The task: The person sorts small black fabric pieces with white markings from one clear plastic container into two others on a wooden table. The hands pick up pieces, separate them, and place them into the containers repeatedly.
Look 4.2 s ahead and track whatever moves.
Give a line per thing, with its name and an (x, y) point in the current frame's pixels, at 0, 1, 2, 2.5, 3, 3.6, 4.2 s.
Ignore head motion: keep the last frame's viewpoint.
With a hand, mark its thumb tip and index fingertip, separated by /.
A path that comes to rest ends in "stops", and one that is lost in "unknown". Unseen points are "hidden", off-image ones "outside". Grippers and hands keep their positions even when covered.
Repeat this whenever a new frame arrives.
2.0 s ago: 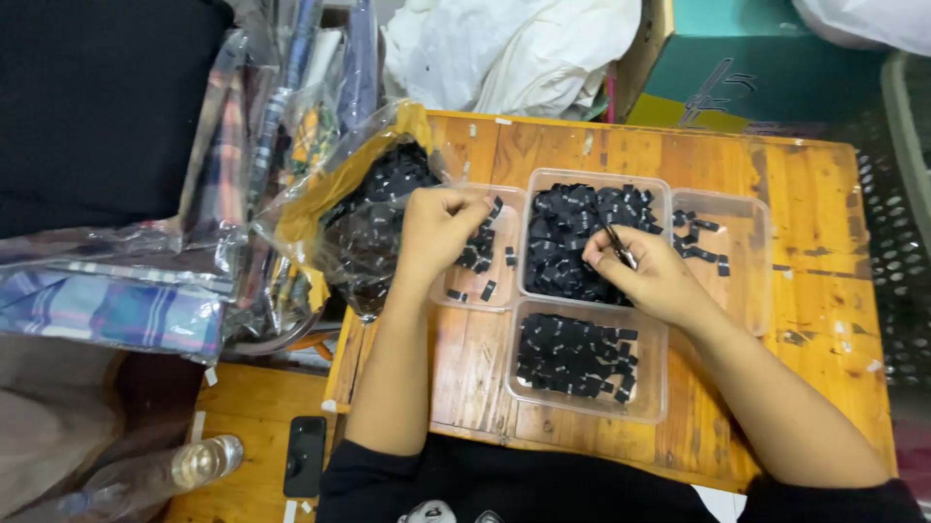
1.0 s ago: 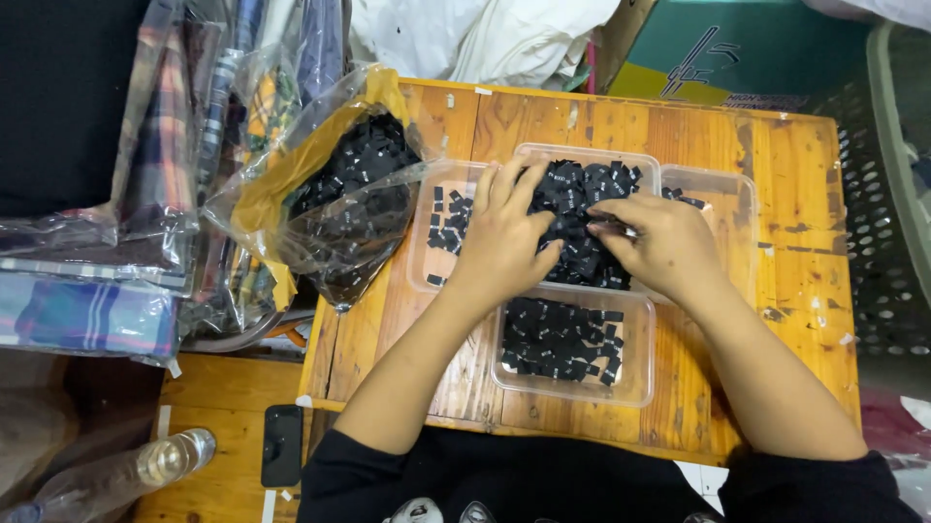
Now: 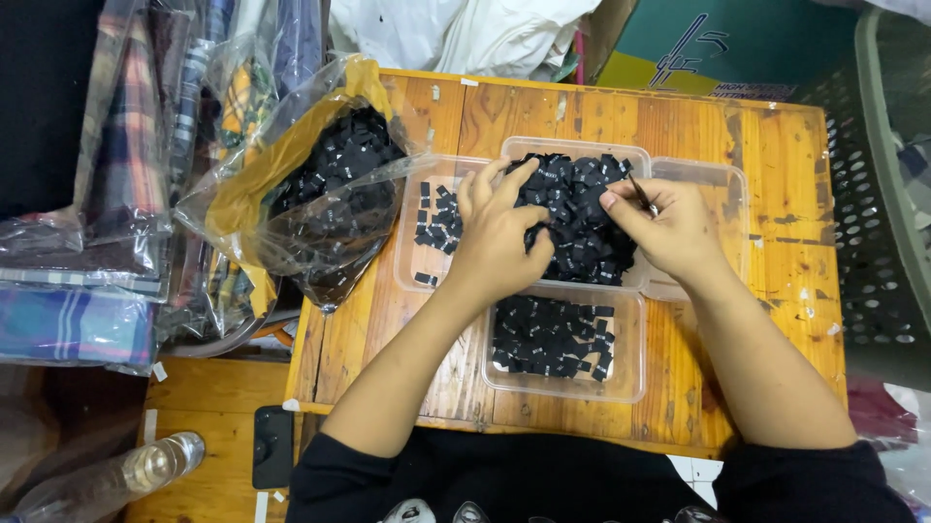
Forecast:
black thread snips: (643, 198) (652, 189) (581, 236) (622, 213) (620, 215) (621, 214) (645, 191)
left hand: (545, 236)/(546, 223) (565, 237)/(557, 234) (549, 215)/(543, 219) (575, 239)/(566, 210) (565, 227)/(565, 227) (561, 225)/(565, 229) (560, 247)/(562, 203)
right hand: (608, 196)/(602, 195) (609, 189)/(605, 187) (581, 251)/(573, 225) (597, 216)/(588, 219) (605, 216)/(595, 231) (604, 212)/(594, 223) (621, 184)/(597, 174)

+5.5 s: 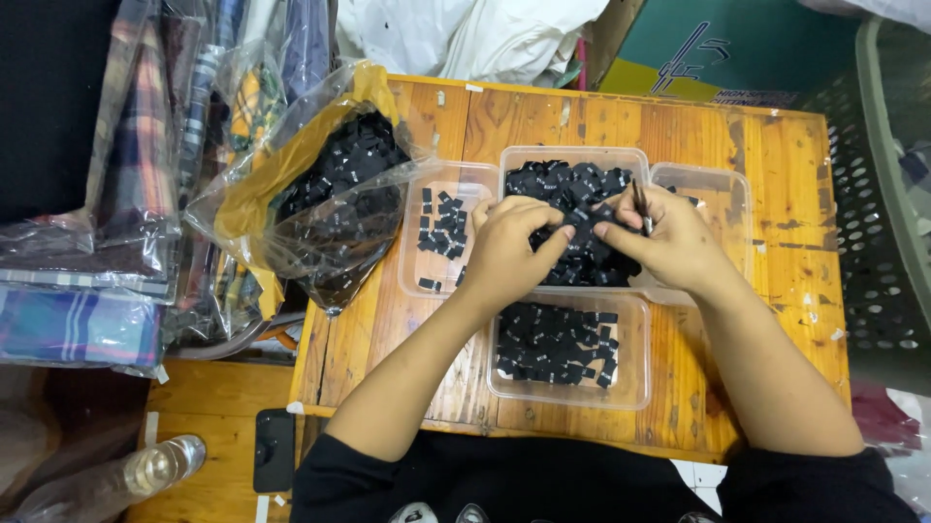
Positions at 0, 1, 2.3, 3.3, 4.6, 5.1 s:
black thread snips: (642, 208) (648, 217) (654, 220) (657, 220) (683, 230) (693, 226)
small black fabric label: (580, 221) hidden (587, 223) (586, 219) (593, 225) (559, 202)
left hand: (569, 232)/(564, 226) (551, 237)/(559, 231) (578, 231)/(580, 203) (572, 237)/(574, 215) (586, 233)/(596, 210) (548, 209)/(561, 182)
right hand: (601, 233)/(640, 236) (612, 213)/(651, 237) (593, 233)/(651, 250) (601, 219)/(653, 245) (597, 221)/(659, 258) (604, 225)/(671, 254)

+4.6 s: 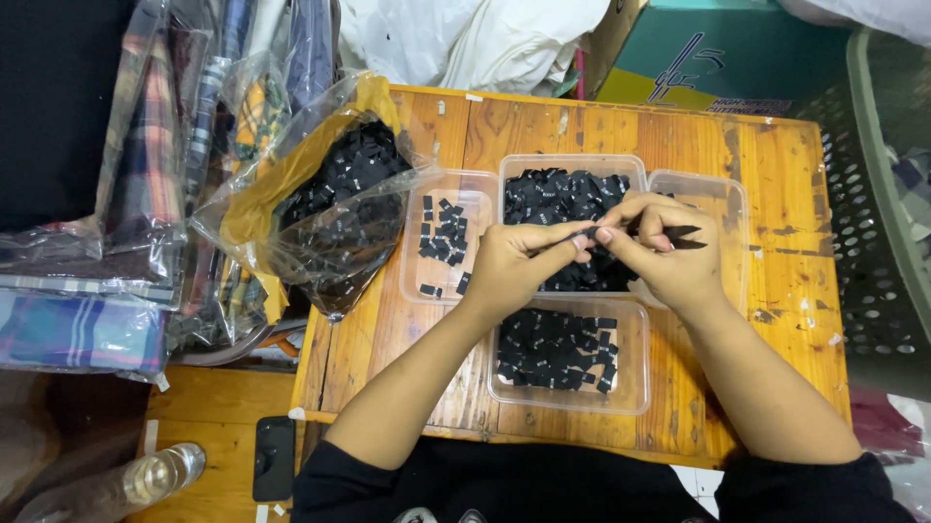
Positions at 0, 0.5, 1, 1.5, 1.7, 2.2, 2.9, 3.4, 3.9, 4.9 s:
black thread snips: (678, 237) (688, 233) (688, 227) (670, 236) (676, 222) (594, 259) (665, 234) (651, 234) (598, 254) (592, 250)
small black fabric label: (591, 232) (557, 210) (528, 235) hidden hidden hidden hidden hidden hidden hidden
small black fabric label: hidden hidden hidden hidden hidden hidden (587, 245) (577, 244) (572, 230) (569, 231)
left hand: (584, 240)/(593, 217) (546, 217)/(559, 190) (515, 194)/(555, 189) (583, 250)/(584, 238) (572, 234)/(573, 225) (551, 211)/(550, 204) (583, 239)/(590, 241) (577, 234)/(580, 226) (563, 224)/(564, 219) (563, 229)/(567, 222)
right hand: (594, 228)/(655, 264) (601, 232)/(667, 260) (611, 223)/(674, 254) (586, 243)/(651, 267) (609, 218)/(661, 256) (591, 271)/(602, 261) (589, 242)/(653, 263) (674, 202)/(633, 235) (600, 230)/(577, 264) (591, 226)/(577, 263)

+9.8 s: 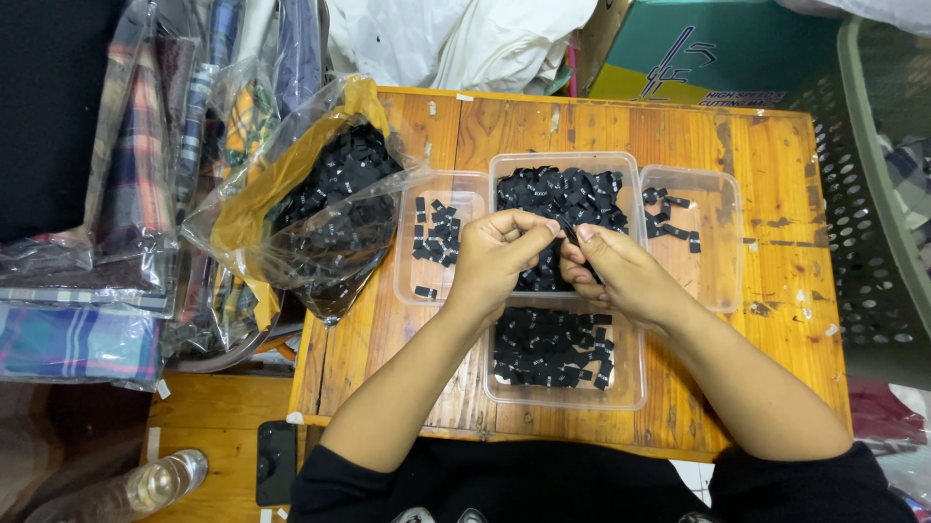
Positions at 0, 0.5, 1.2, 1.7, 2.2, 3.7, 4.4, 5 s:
black thread snips: (579, 247) (580, 246) (580, 246) (587, 242) (601, 207) (617, 225) (612, 226) (624, 223)
small black fabric label: (560, 231) (561, 231) (562, 231) (552, 214) (560, 227) (574, 236) stops
left hand: (557, 226)/(559, 222) (556, 228)/(558, 222) (556, 228)/(558, 222) (541, 216)/(547, 205) (552, 224)/(559, 214) (574, 241)/(575, 237) (571, 240)/(573, 229) (587, 255)/(581, 233)
right hand: (579, 224)/(574, 263) (579, 224)/(574, 261) (580, 224)/(573, 263) (586, 212)/(578, 253) (583, 224)/(571, 229) (584, 234)/(580, 227) (582, 240)/(582, 239) (589, 234)/(586, 228)

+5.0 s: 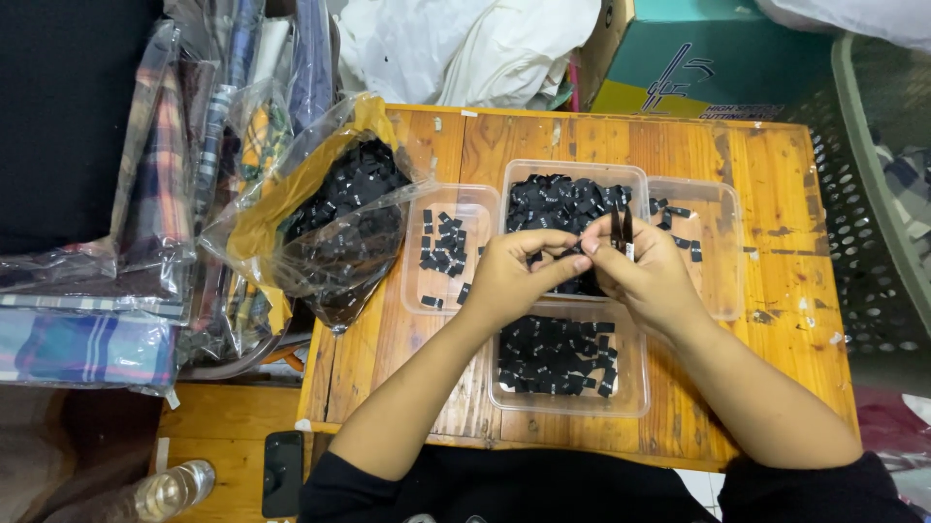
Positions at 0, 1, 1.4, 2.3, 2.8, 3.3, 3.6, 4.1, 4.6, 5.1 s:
black thread snips: (623, 232) (592, 257) (589, 255) stops
left hand: (586, 263)/(581, 242) (565, 237)/(568, 229) (566, 242)/(569, 234) stops
right hand: (589, 243)/(586, 237) (598, 228)/(574, 275) (590, 227)/(581, 277) (589, 229)/(587, 279) stops

